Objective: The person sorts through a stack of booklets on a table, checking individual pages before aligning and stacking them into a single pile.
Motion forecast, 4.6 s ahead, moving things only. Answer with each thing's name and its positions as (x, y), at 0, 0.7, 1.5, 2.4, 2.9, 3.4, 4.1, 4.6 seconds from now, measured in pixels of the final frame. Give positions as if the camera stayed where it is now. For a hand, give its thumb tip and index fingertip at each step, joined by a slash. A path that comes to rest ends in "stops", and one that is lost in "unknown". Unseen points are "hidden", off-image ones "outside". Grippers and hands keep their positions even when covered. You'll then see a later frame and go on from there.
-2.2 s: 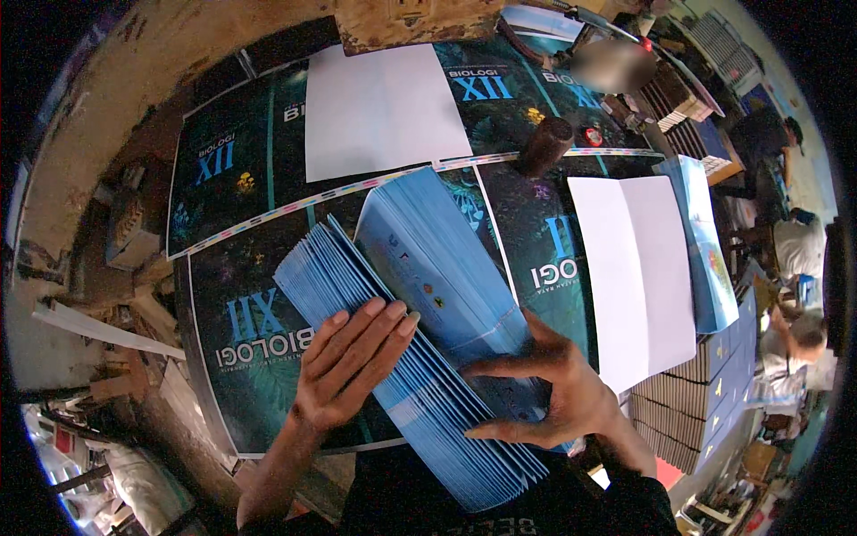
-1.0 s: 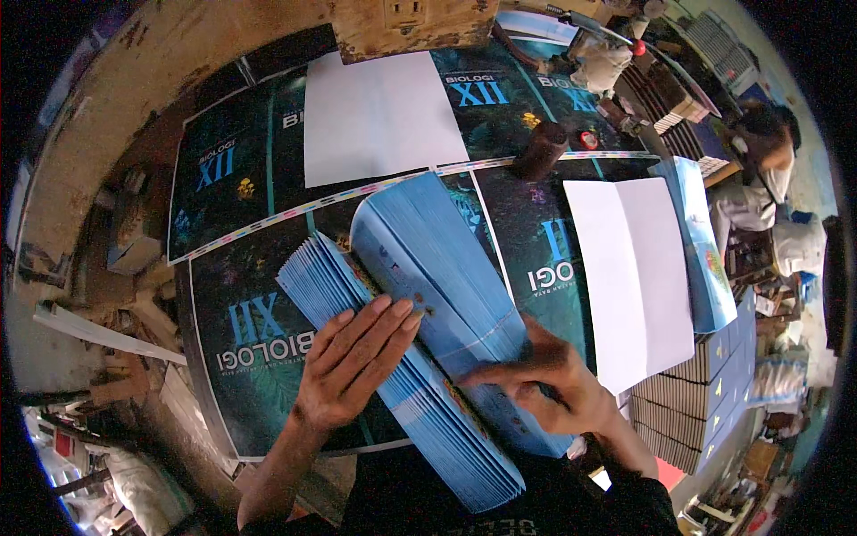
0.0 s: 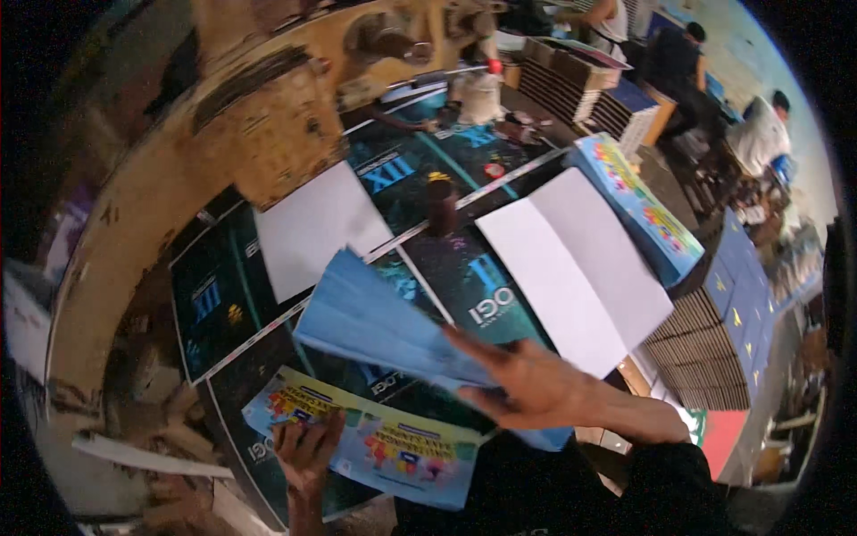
thick stack of blue booklets: (408, 338) (390, 355) (397, 387) (408, 316) (380, 326) (353, 255) (389, 177) (393, 166)
thin stack of blue booklets: (359, 437) (338, 467) stops
left hand: (330, 434)/(337, 418) (408, 419)/(379, 332) (300, 391)/(300, 382) (337, 304)/(298, 285) (294, 345)/(316, 315) (325, 250)/(311, 235) (370, 152)/(355, 147) (365, 148)/(344, 157)
right hand: (471, 397)/(449, 324) (478, 384)/(440, 327) (597, 330)/(516, 341) (486, 373)/(469, 358) (446, 376)/(432, 357) (437, 371)/(437, 340) (431, 405)/(438, 383) (428, 403)/(431, 380)

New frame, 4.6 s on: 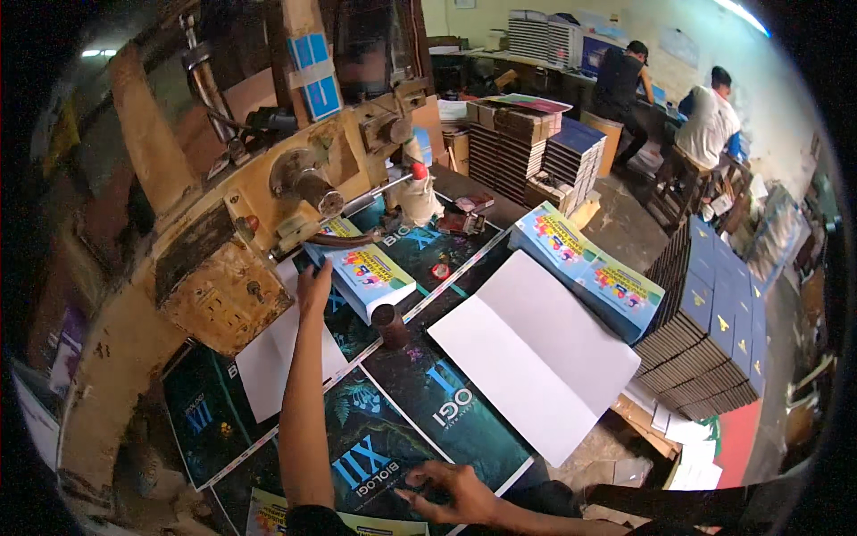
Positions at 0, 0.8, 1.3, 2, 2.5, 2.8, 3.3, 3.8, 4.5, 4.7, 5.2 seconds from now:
thin stack of blue booklets: (341, 525) (341, 525) (341, 525) (341, 525) outside outside (223, 444) (209, 444) stops
left hand: (330, 257)/(314, 265) (366, 380)/(356, 372) (363, 380)/(355, 371) (264, 503)/(227, 493) outside outside (204, 447)/(190, 439) (318, 414)/(292, 383) (334, 390)/(311, 367) (327, 393)/(300, 368) (335, 399)/(330, 398)
right hand: (413, 496)/(414, 475) (391, 104)/(375, 63) (505, 175)/(501, 159) (421, 509)/(395, 474) outside/(356, 518) outside/(357, 519) outside/(397, 534) (504, 390)/(498, 374) (469, 279)/(454, 241) (463, 270)/(456, 252) (512, 381)/(510, 370)

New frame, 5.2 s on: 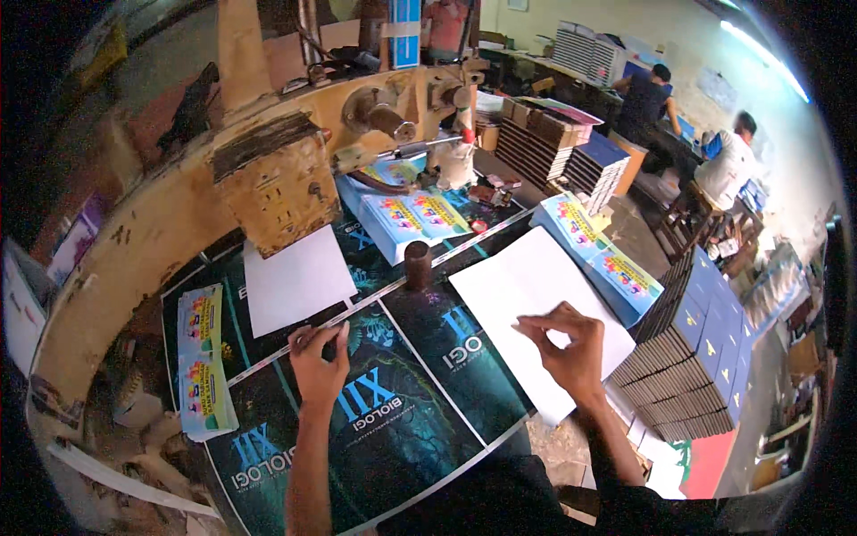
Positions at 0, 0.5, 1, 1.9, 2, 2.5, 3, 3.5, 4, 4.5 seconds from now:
brown cylindrical weight: (418, 264) (421, 267) (343, 245) (355, 250) stops
blue and yellow booklet with white pages: (540, 311) (540, 311) (540, 311) (534, 319) (516, 312) (402, 406) hidden hidden hidden hidden
blue and yellow booklet with white pages: hidden hidden hidden hidden hidden (540, 313) (417, 409) (406, 412) (392, 421) (399, 420)
left hand: (346, 332)/(340, 331) (438, 272)/(406, 244) (355, 248)/(326, 230) (419, 391)/(389, 350) (418, 392)/(383, 350) (422, 418)/(382, 375) (409, 424)/(368, 377) (399, 399)/(368, 359) (359, 370)/(326, 336) (429, 424)/(380, 387)
right hand: (525, 330)/(525, 317) (540, 386)/(550, 378) (527, 406)/(529, 391) (515, 367)/(520, 334) (500, 373)/(493, 339) (491, 384)/(525, 333) (457, 420)/(451, 388) (427, 478)/(423, 419) (442, 487)/(411, 473) (505, 374)/(536, 326)

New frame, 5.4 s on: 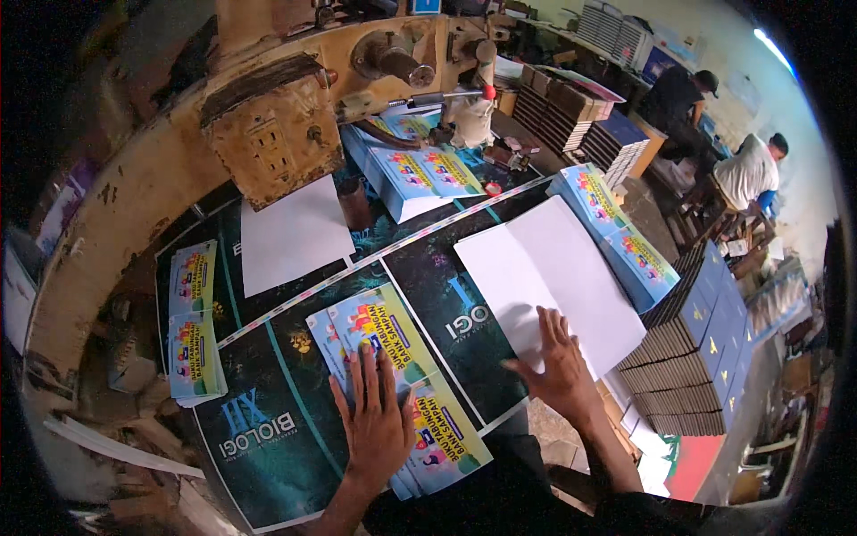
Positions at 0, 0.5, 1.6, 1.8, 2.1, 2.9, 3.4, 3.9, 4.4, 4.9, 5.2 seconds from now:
blue and yellow booklet with white pages: (549, 288) (409, 392) (413, 387) hidden hidden hidden hidden hidden hidden hidden hidden
blue and yellow booklet with white pages: hidden hidden (565, 284) (506, 305) (400, 395) (400, 390) hidden hidden hidden hidden hidden
blue and yellow booklet with white pages: hidden hidden hidden hidden (550, 296) (561, 307) (385, 395) (392, 394) (374, 393) (369, 387) (371, 381)
left hand: (412, 399)/(380, 358) (426, 403)/(372, 353) (454, 433)/(382, 363) (441, 426)/(375, 364) (406, 400)/(350, 351) (411, 393)/(362, 347) (382, 387)/(348, 347) (343, 316)/(320, 283) (348, 343)/(318, 299) (342, 343)/(319, 308) (377, 399)/(341, 363)
right hand: (525, 346)/(548, 308) (457, 415)/(449, 380) (526, 345)/(549, 299) (542, 354)/(533, 318) (439, 414)/(445, 406) (577, 329)/(580, 292) (411, 437)/(420, 376) (430, 474)/(401, 449) (422, 459)/(402, 432) (337, 485)/(330, 430) (414, 417)/(452, 341)

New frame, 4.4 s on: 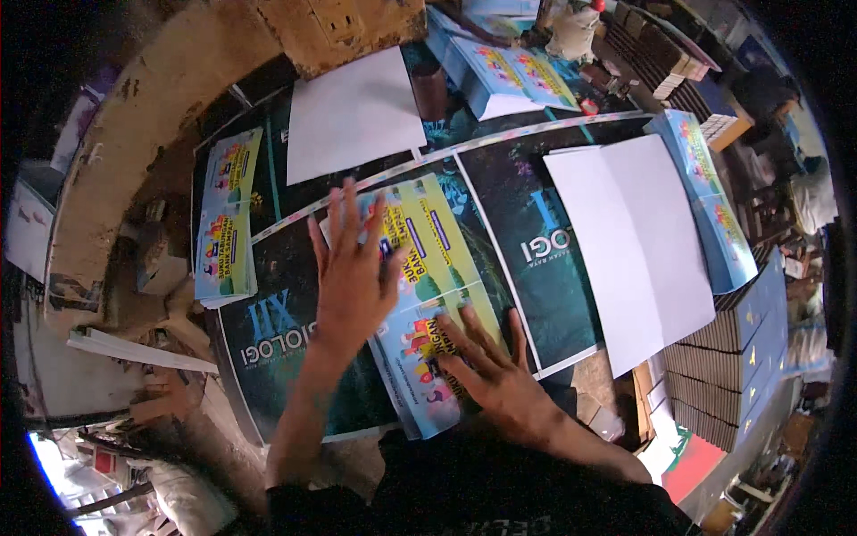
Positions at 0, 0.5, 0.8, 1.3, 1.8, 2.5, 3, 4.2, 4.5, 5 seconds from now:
blue and yellow booklet with white pages: (632, 248) (632, 248) (632, 248) (586, 225) (422, 303) hidden hidden hidden hidden hidden
blue and yellow booklet with white pages: hidden hidden hidden hidden hidden (625, 218) (432, 306) hidden hidden hidden
blue and yellow booklet with white pages: hidden hidden hidden hidden hidden hidden (640, 240) (453, 307) (415, 301) (419, 309)
left hand: (401, 247)/(373, 192) (394, 247)/(372, 203) (424, 317)/(390, 269) (451, 348)/(412, 289) (468, 347)/(405, 282) (479, 351)/(417, 281) (467, 335)/(406, 273) (424, 308)/(374, 256) (421, 292)/(385, 243) (370, 226)/(351, 189)
right hand: (460, 393)/(445, 359) (361, 410)/(365, 347) (465, 348)/(527, 266) (608, 299)/(613, 253) (545, 287)/(595, 234) (625, 291)/(628, 260) (517, 308)/(549, 253) (482, 322)/(491, 274) (438, 382)/(455, 306) (449, 403)/(417, 370)

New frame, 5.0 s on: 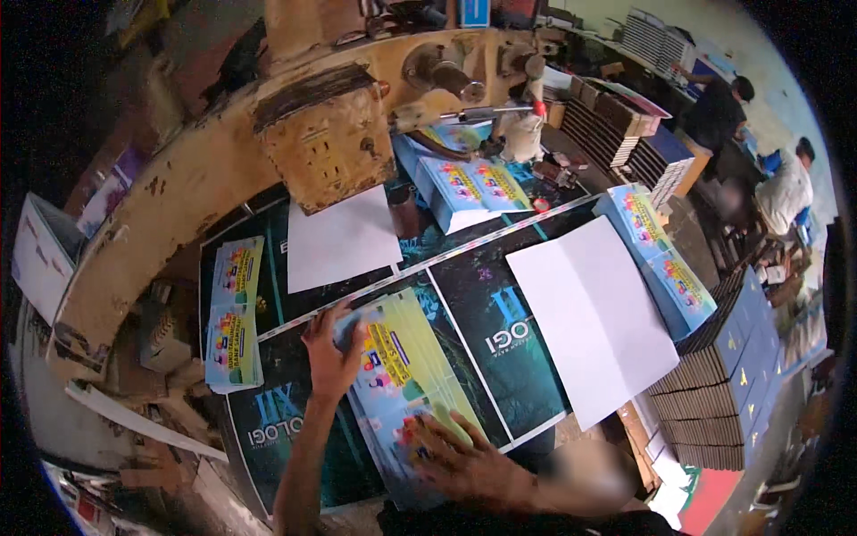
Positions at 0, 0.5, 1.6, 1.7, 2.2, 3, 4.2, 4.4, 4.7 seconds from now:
blue and yellow booklet with white pages: hidden (599, 305) (442, 388) (419, 394) (418, 390) (418, 390) hidden hidden hidden
blue and yellow booklet with white pages: hidden hidden hidden hidden hidden (601, 302) (532, 322) (450, 379) (427, 387)
left hand: (363, 327)/(347, 295) (431, 390)/(398, 345) (417, 383)/(373, 331) (417, 395)/(381, 349) (425, 387)/(388, 347) (426, 387)/(391, 346) (461, 422)/(406, 361) (451, 400)/(391, 346) (441, 407)/(390, 356)
right hand: (440, 473)/(409, 445) (498, 400)/(517, 358) (443, 392)/(447, 366) (455, 364)/(461, 339) (539, 34)/outside (548, 357)/(592, 313) (568, 363)/(566, 347) (485, 401)/(490, 400) (462, 414)/(462, 410)

